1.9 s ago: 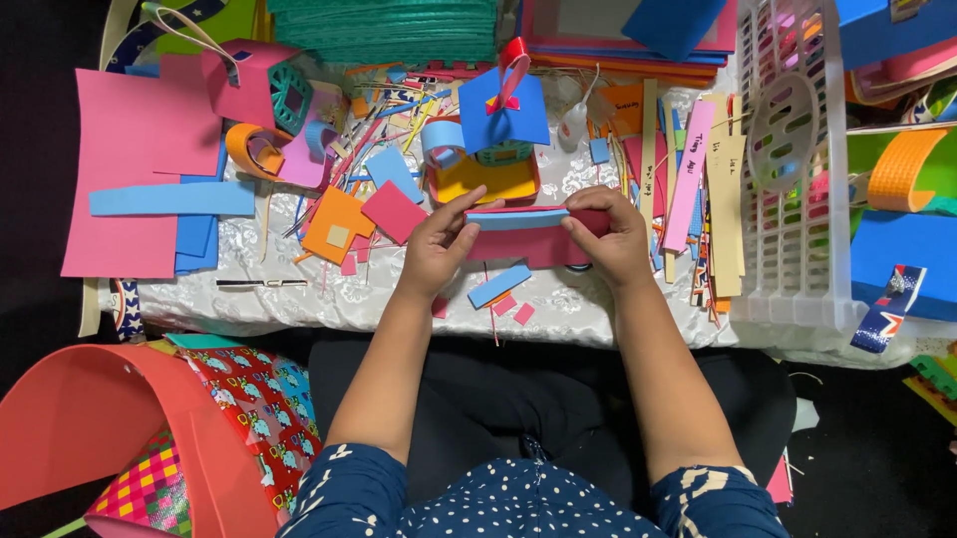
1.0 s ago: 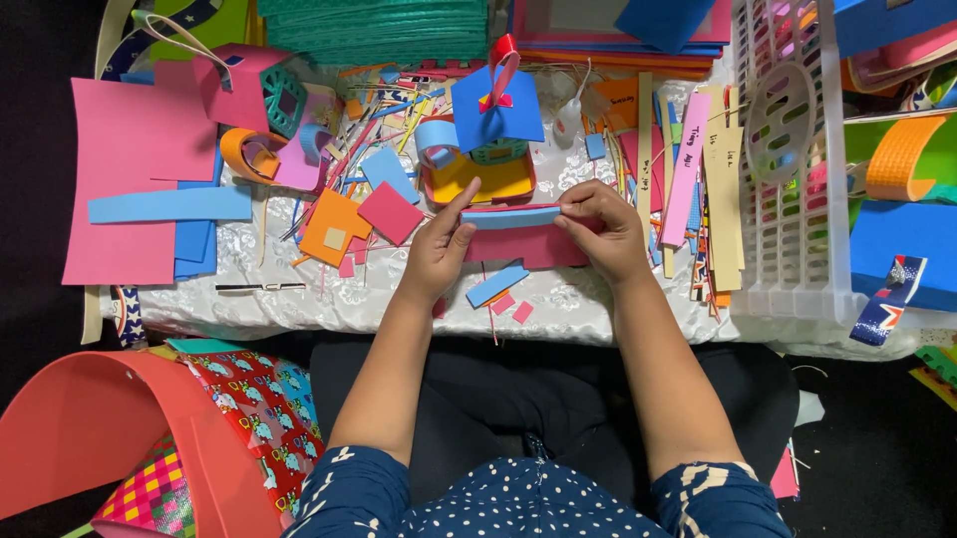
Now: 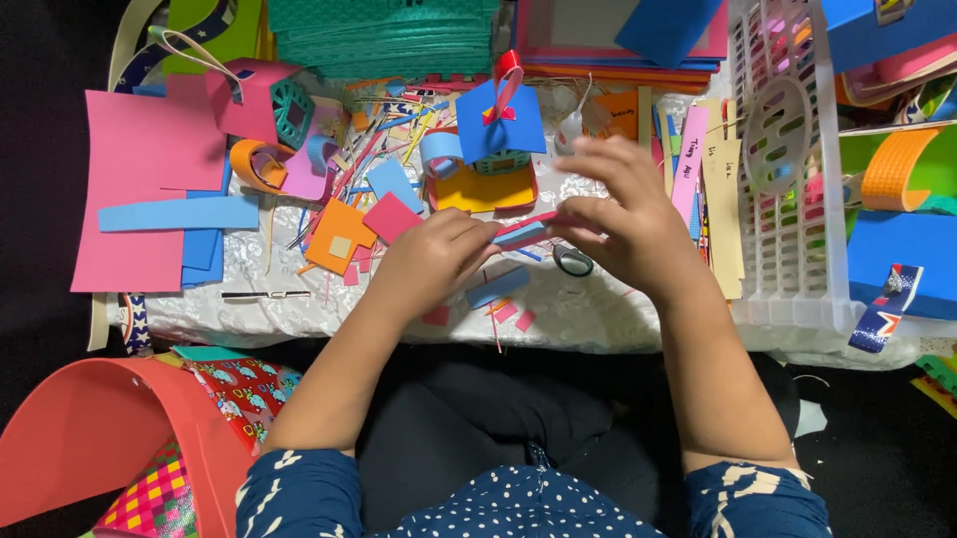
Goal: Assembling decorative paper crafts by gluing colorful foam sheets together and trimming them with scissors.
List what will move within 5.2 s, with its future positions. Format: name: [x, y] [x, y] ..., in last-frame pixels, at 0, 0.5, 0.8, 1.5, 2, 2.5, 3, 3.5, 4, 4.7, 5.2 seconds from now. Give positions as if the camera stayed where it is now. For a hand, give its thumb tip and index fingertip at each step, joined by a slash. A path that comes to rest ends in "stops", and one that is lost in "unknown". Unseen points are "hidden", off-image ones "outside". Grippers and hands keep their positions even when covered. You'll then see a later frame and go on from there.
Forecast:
pink foam sheet: [541, 229] [559, 180] [556, 178] [505, 138] [517, 118] [501, 96] [510, 98] [507, 99] stops
short light blue foam strip: [519, 233] [516, 219] [512, 217] [470, 187] [481, 178] [469, 159] stops
black-handled scissors: [556, 256] [556, 256] [556, 256] [546, 245] [556, 246] [542, 259] [525, 260] [521, 261] [521, 259] [523, 250] [522, 244]
left hand: [491, 250]/[497, 231] [507, 243]/[507, 222] [504, 240]/[504, 218] [482, 203]/[479, 212] [492, 192]/[484, 201] [484, 179]/[479, 180] [492, 185]/[488, 187] [488, 183]/[486, 183] [487, 184]/[487, 183] [486, 185]/[485, 174] [487, 184]/[487, 171]
right hand: [547, 217]/[560, 205] [533, 218]/[541, 199] [525, 215]/[533, 194] [571, 229]/[576, 214] [570, 251]/[586, 225] [531, 279]/[532, 263] [518, 276]/[525, 262] [508, 276]/[522, 265] [513, 279]/[528, 267] [520, 270]/[532, 268] [525, 262]/[540, 267]

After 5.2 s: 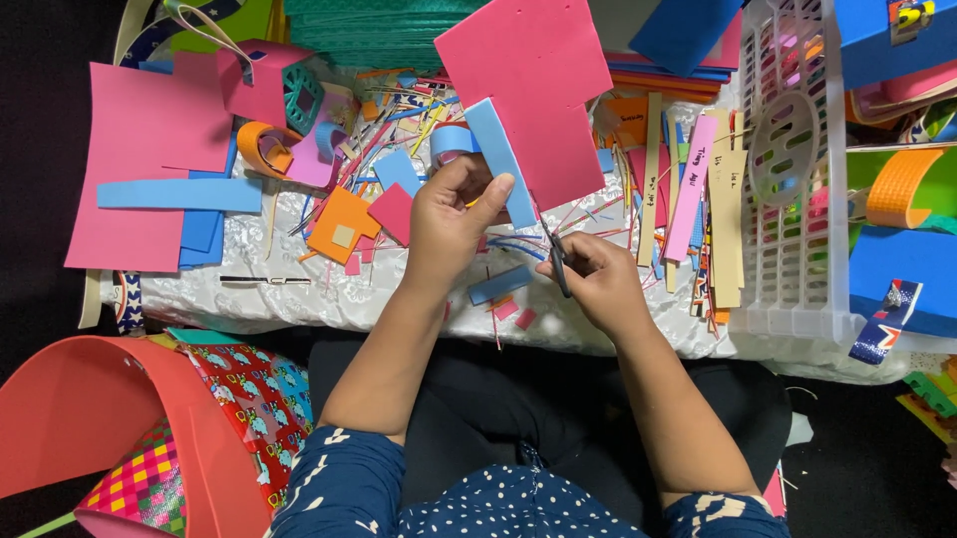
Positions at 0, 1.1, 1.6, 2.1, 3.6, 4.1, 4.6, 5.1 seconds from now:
pink foam sheet: [531, 94] [571, 140] [532, 133] [552, 104] [549, 121] [555, 121] [555, 118] [562, 129]
short light blue foam strip: [501, 161] [567, 195] [634, 180] [621, 194] stops
black-handled scissors: [552, 247] [605, 229] [671, 207] [538, 259] [541, 258] [544, 254] stops
left hand: [508, 183]/[508, 171] [524, 231]/[525, 213] [490, 210]/[493, 202] [502, 191]/[499, 189] [506, 187]/[508, 199] [515, 182]/[515, 194] [517, 181]/[515, 193] [521, 187]/[515, 202]
right hand: [537, 264]/[552, 271] [556, 248]/[570, 230] [639, 205]/[692, 194] [539, 276]/[532, 290] [531, 283]/[527, 274] [531, 278]/[533, 281] stops

